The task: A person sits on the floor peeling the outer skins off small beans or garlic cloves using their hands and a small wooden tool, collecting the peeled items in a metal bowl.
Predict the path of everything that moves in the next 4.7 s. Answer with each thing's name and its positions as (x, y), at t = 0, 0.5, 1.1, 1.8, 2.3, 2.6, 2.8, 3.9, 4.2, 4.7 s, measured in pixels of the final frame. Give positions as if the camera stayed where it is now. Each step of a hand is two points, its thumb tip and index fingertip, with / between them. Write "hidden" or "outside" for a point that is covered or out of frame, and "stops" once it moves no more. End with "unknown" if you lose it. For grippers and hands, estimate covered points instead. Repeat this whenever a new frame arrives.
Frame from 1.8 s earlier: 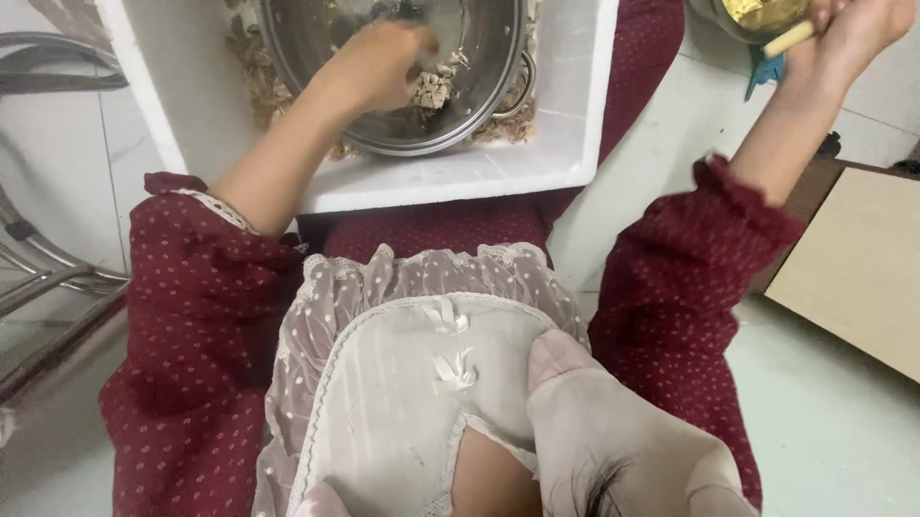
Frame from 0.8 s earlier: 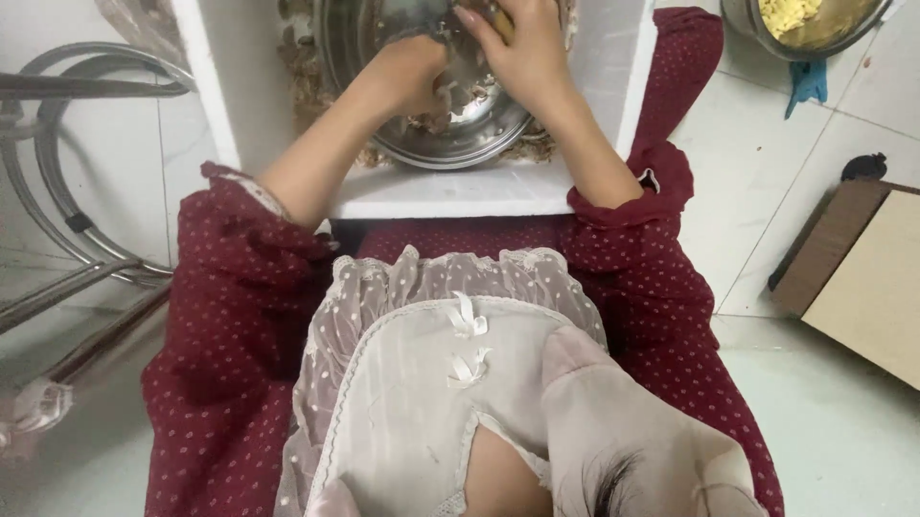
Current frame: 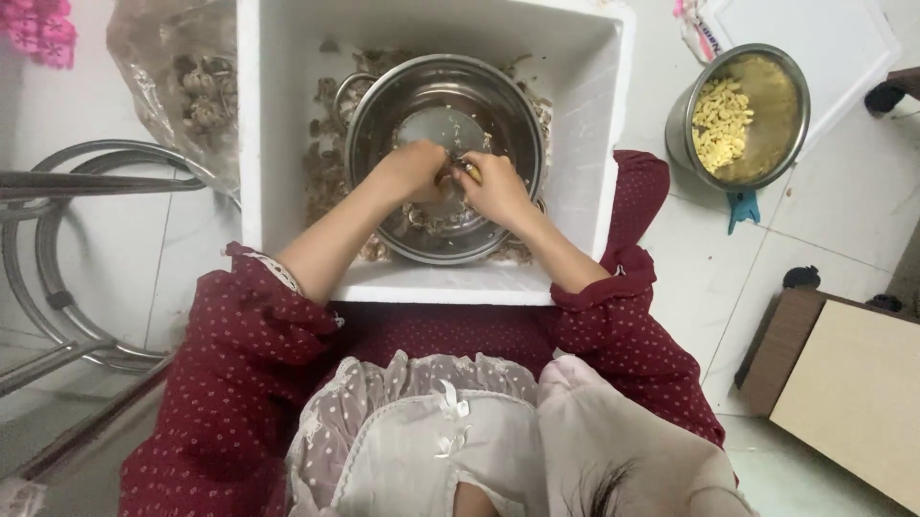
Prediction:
small knife with wooden handle: (469, 171) (484, 164) (482, 157) (488, 156) (474, 179) (491, 145) (502, 131) (486, 126) stops
garlic bulb: (444, 177) (454, 171) (466, 162) (447, 205) stops
garlic clove: hidden hidden hidden hidden hidden hidden (463, 125) (466, 95) stops
left hand: (437, 187)/(426, 187) (451, 183)/(453, 180) (446, 137)/(438, 125) (432, 135)/(416, 109) (440, 134)/(422, 112) (420, 152)/(432, 129) (449, 162)/(452, 137) (464, 106)/(477, 90) (462, 109)/(475, 106) (460, 111)/(464, 111)
right hand: (454, 172)/(459, 183) (466, 159)/(457, 160) (465, 158)/(460, 142) (475, 168)/(480, 147) (489, 194)/(477, 189) (468, 150)/(470, 141) (465, 124)/(476, 136) (482, 114)/(473, 72) stops

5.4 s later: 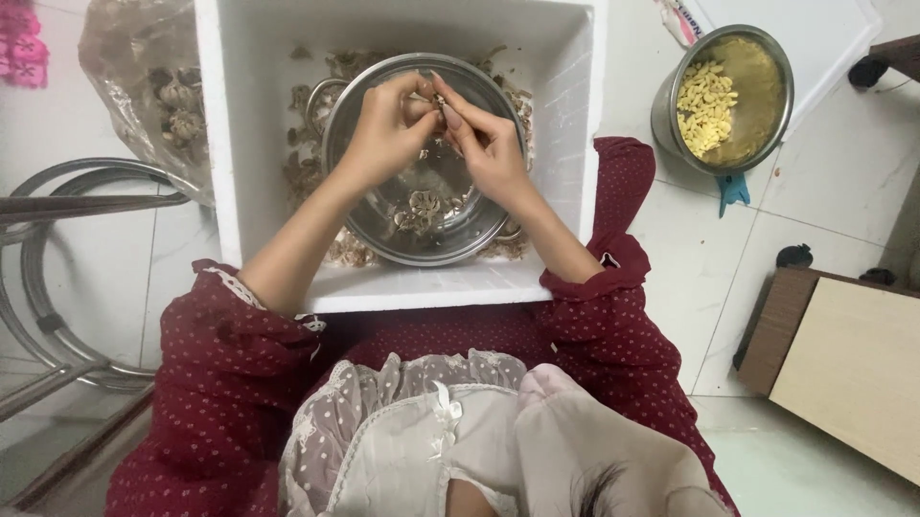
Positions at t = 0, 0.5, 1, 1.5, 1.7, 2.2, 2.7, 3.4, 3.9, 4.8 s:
small knife with wooden handle: (451, 124) (453, 122) (461, 122) (470, 130) (476, 130) (469, 121) (468, 121) (456, 127) (458, 131) (463, 139)
garlic clove: (437, 101) (439, 102) (443, 95) (437, 86) (434, 83) (426, 66) (434, 70) (425, 85) (435, 88) (440, 93)
left hand: (431, 112)/(434, 111) (436, 113)/(429, 115) (448, 109)/(447, 98) (447, 98)/(440, 90) (438, 94)/(441, 85) (431, 79)/(451, 49) (440, 90)/(449, 58) (421, 80)/(419, 88) (433, 97)/(434, 84) (436, 75)/(438, 95)
right hand: (447, 115)/(438, 76) (450, 112)/(437, 78) (459, 103)/(442, 70) (468, 94)/(448, 59) (474, 90)/(458, 57) (459, 102)/(474, 42) (461, 104)/(466, 52) (449, 116)/(442, 68) (450, 115)/(443, 71) (459, 109)/(446, 67)

